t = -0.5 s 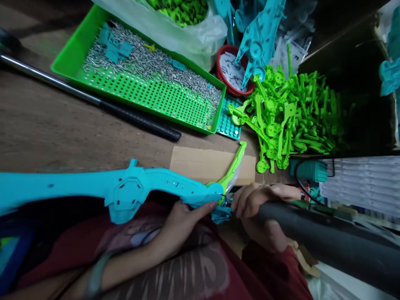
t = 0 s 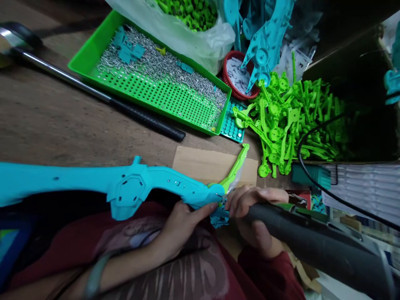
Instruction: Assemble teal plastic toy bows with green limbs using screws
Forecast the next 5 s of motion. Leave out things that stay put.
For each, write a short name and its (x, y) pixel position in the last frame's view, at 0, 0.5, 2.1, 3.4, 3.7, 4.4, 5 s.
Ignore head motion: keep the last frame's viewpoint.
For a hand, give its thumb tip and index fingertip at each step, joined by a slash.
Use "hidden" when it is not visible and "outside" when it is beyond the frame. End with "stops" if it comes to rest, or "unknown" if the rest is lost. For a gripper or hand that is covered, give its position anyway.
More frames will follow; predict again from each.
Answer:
teal toy bow with green limbs: (130, 191) (132, 190) (128, 190) (132, 186) (129, 189) (125, 190) (113, 194)
gray electric screwdriver: hidden (292, 247) (342, 288) (299, 172) (309, 222) (284, 123) (271, 42)
left hand: (219, 201)/(218, 201) (218, 200)/(214, 207) (215, 227)/(224, 229) (222, 202)/(221, 192) (220, 206)/(219, 195) (215, 204)/(211, 205) (211, 219)/(205, 215)

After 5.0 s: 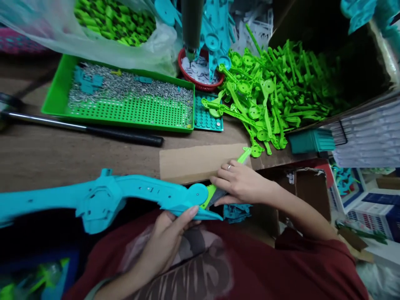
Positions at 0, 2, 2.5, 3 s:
teal toy bow with green limbs: (100, 203) (116, 193) (120, 189) (111, 167)
gray electric screwdriver: (192, 18) hidden (216, 219) hidden
left hand: (200, 205)/(200, 204) (194, 200)/(199, 191) (193, 199)/(197, 191) (192, 193)/(199, 183)

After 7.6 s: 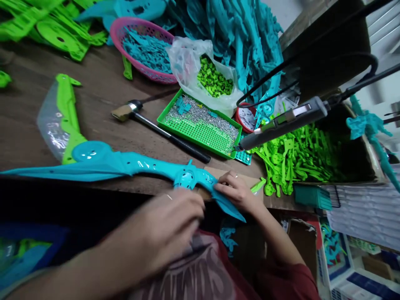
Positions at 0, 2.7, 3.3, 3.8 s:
teal toy bow with green limbs: (172, 172) (179, 182) (176, 182) (172, 180)
black-handled hammer: (159, 132) (284, 198) (262, 219) (261, 203)
right hand: (221, 190)/(211, 188) (279, 215)/(282, 196) (263, 242)/(266, 223) (256, 220)/(255, 199)

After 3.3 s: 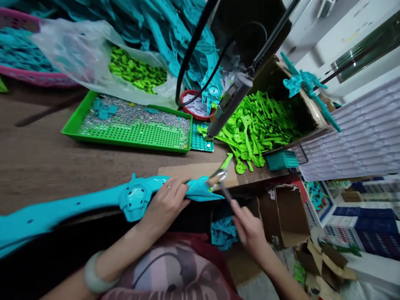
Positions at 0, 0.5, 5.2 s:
black-handled hammer: (229, 197) (212, 181) hidden
left hand: (187, 195)/(190, 192) (175, 200)/(181, 185) unknown
right hand: (239, 217)/(236, 199) (219, 201)/(208, 181) (234, 243)/(236, 238)

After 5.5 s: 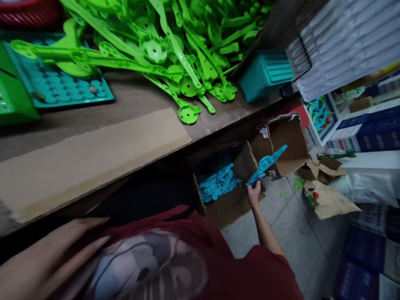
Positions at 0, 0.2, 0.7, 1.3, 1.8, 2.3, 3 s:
teal bow shell with wires: (266, 163) (308, 155) hidden hidden hidden hidden hidden
right hand: (246, 179)/(250, 175) (259, 178)/(260, 173) unknown

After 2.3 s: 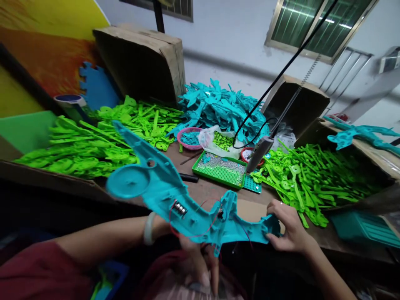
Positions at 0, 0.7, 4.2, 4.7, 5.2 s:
teal bow shell with wires: (220, 223) (218, 155) hidden hidden (248, 196)
left hand: (225, 247)/(229, 245) (219, 209)/(216, 201) (178, 165)/(166, 177) unknown
right hand: (266, 232)/(268, 220) (217, 217)/(221, 201) unknown

